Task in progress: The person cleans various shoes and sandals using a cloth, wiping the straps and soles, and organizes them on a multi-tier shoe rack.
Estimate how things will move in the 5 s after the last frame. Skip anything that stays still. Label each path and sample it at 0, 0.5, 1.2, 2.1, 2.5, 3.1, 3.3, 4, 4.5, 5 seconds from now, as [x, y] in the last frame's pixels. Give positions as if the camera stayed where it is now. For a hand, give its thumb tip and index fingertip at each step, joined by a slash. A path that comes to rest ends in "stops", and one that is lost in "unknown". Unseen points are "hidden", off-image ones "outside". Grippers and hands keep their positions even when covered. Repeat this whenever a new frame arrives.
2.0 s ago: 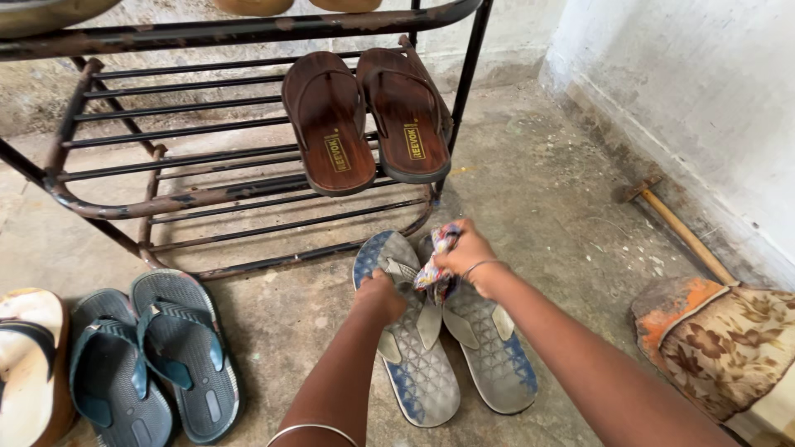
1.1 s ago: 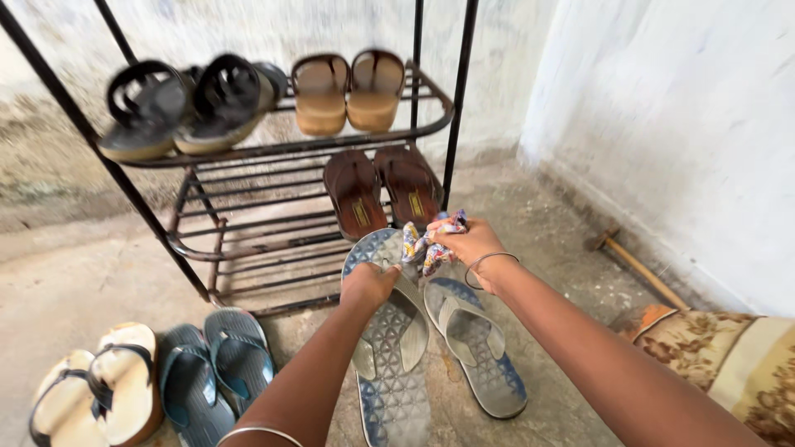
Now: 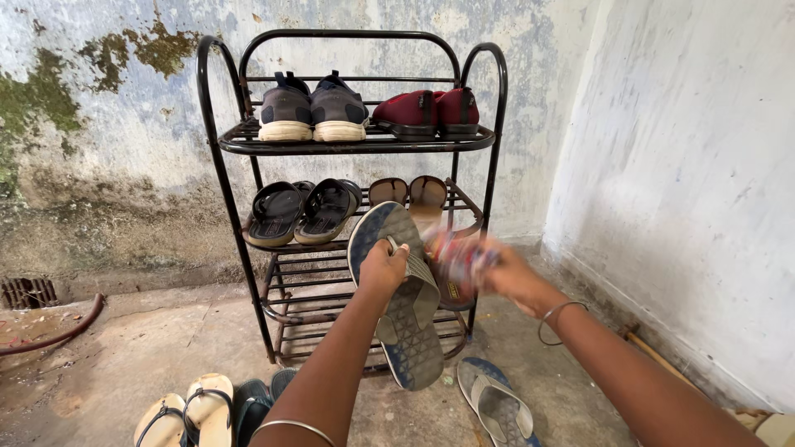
grey and blue flip-flop: [400, 298] [398, 300] [420, 313] [417, 320] [409, 317] [414, 315] [409, 298] [392, 287] [383, 289] [393, 292]
colourful patterned cloth: [457, 255] [448, 271] [437, 265] [523, 216] [510, 213] [501, 210] [470, 286] [510, 222] [487, 231] [478, 243]
left hand: [407, 246]/[400, 254] [402, 250]/[390, 253] [428, 248]/[411, 260] [431, 272]/[424, 277] [430, 286]/[416, 269] [413, 260]/[408, 269] [396, 248]/[390, 261] [363, 239]/[361, 257] [358, 240]/[356, 257] [374, 242]/[372, 258]
right hand: [470, 267]/[457, 254] [477, 270]/[459, 261] [452, 294]/[458, 276] [529, 228]/[548, 206] [519, 216]/[509, 207] [519, 221]/[527, 195] [482, 277]/[467, 280] [516, 236]/[524, 215] [490, 248]/[496, 247] [494, 243]/[489, 236]

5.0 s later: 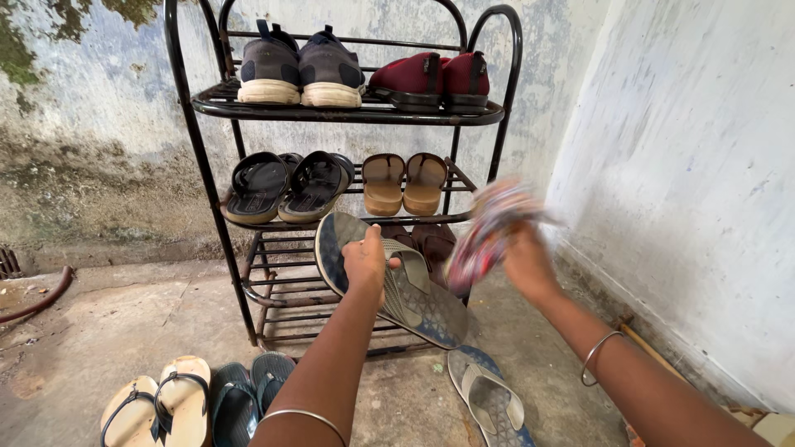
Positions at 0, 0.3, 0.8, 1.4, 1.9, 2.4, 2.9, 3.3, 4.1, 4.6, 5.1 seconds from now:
grey and blue flip-flop: [394, 283] [397, 282] [404, 288] [412, 309] [427, 314] [424, 300] [393, 276] [379, 289] [390, 295] [405, 321] [410, 319]
colourful patterned cloth: [488, 233] [487, 258] [516, 257] [530, 201] [510, 229] [495, 234] [457, 238] [478, 239] [474, 275] [485, 238] [473, 265]
left hand: [374, 227]/[371, 244] [375, 227]/[377, 244] [374, 228]/[381, 245] [416, 243]/[421, 262] [416, 232]/[434, 265] [409, 225]/[409, 246] [355, 205]/[363, 238] [342, 215]/[350, 238] [376, 215]/[387, 238] [403, 227]/[408, 267] [409, 234]/[410, 266]
right hand: [507, 234]/[501, 226] [528, 246]/[510, 229] [536, 248]/[518, 243] [561, 220]/[560, 191] [517, 226]/[523, 214] [511, 242]/[513, 207] [481, 257]/[465, 233] [498, 245]/[485, 223] [497, 259]/[476, 260] [501, 229]/[481, 218] [491, 254]/[475, 240]

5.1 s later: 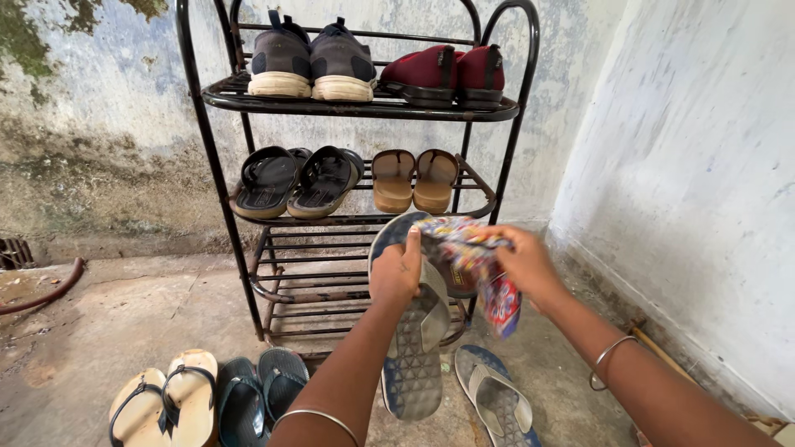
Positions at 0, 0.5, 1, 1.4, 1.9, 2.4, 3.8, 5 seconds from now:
grey and blue flip-flop: [414, 317] [436, 304] [420, 261] [375, 256] [362, 262] [361, 269] [369, 275] [360, 288]
colourful patterned cloth: [479, 263] [467, 240] [479, 273] [512, 241] [514, 226] [518, 202] [510, 213] [470, 258]
left hand: [414, 230]/[415, 263] [468, 247]/[425, 219] [444, 223]/[440, 240] [432, 245]/[432, 236] [415, 252]/[415, 243] [414, 255]/[410, 247] [420, 267]/[408, 261] [404, 247]/[382, 256]
right hand: [498, 252]/[482, 238] [466, 264]/[476, 251] [461, 259]/[476, 251] [530, 215]/[538, 208] [537, 222]/[543, 194] [529, 213]/[521, 194] [528, 218]/[506, 210] [488, 241]/[482, 216]

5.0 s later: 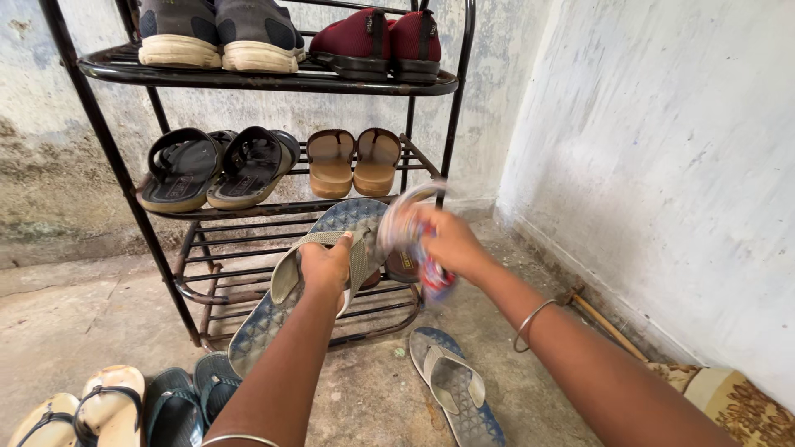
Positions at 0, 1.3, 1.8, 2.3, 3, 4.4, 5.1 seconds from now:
grey and blue flip-flop: [302, 283] [325, 259] [412, 297] [397, 329] [359, 316] [317, 286] [347, 303]
colourful patterned cloth: [420, 242] [423, 237] [436, 237] [394, 254] [442, 245] [450, 284] [473, 176]
left hand: [349, 235]/[325, 247] [327, 209]/[324, 218] [397, 247]/[405, 263] [362, 245]/[333, 255] [353, 244]/[343, 249] [297, 202]/[242, 226] [335, 217]/[331, 218]
right hand: [437, 224]/[430, 197] [436, 238]/[424, 217] [433, 247]/[440, 221] [403, 282]/[396, 250] [454, 223]/[430, 214] [461, 254]/[434, 249] [495, 181]/[497, 146]

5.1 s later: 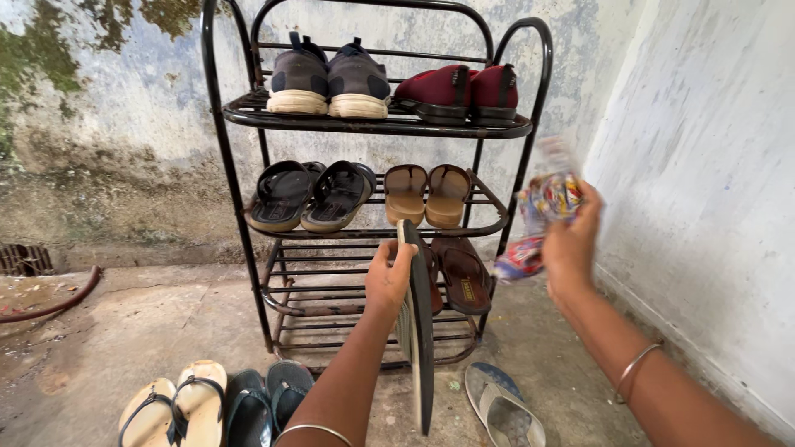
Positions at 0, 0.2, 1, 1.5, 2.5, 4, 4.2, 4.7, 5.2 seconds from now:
grey and blue flip-flop: [416, 325] [430, 336] [434, 338] [435, 338] [412, 301] [377, 289] [373, 289] [392, 290] [420, 314]
colourful patterned cloth: [542, 217] [501, 301] [495, 245] [572, 211] [552, 226] [491, 310] [525, 242] [515, 246] [476, 252]
left hand: [411, 247]/[405, 247] [431, 255]/[431, 257] [429, 257]/[432, 263] [424, 255]/[428, 257] [362, 239]/[373, 238] [310, 246]/[304, 261] [311, 249]/[302, 265] [327, 240]/[328, 241] [394, 238]/[395, 239]
right hand: [563, 223]/[566, 191] [505, 273]/[478, 270] [519, 259]/[523, 221] [549, 221]/[537, 233] [532, 241]/[551, 237] [504, 315]/[492, 302] [516, 268]/[532, 252] [520, 270]/[538, 231] [496, 263]/[515, 218]

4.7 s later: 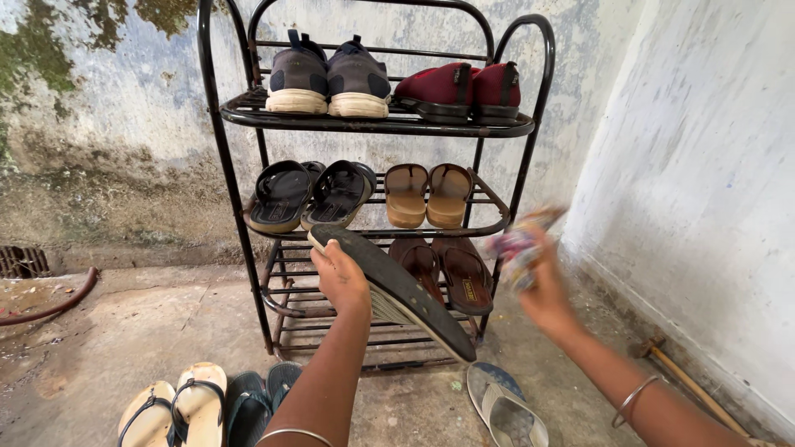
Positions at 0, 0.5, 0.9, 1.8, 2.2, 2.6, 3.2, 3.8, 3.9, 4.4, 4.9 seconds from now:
grey and blue flip-flop: [395, 291] [424, 315] [414, 334] [426, 321] [420, 310] [398, 304] [384, 304] [401, 316] [404, 320] [419, 338] [420, 342]
colourful patterned cloth: [520, 246] [481, 253] [545, 222] [519, 235] [496, 264] [461, 334] [463, 293] [517, 231] [494, 244] [487, 257] [461, 263]
left hand: [330, 240]/[330, 241] [398, 238]/[398, 239] [458, 269]/[412, 254] [408, 243]/[401, 253] [379, 230]/[381, 249] [349, 225]/[345, 243] [328, 218]/[318, 246] [386, 253]/[355, 244] [392, 253]/[363, 248] [405, 240]/[398, 266] [395, 240]/[397, 272]
right hand: [525, 270]/[544, 231] [501, 264]/[520, 218] [538, 245]/[554, 216] [537, 251]/[542, 228] [510, 283]/[505, 268] [461, 322]/[456, 323] [485, 291]/[479, 279] [516, 265]/[532, 242] [502, 272]/[511, 248] [492, 268]/[499, 227] [470, 263]/[466, 241]

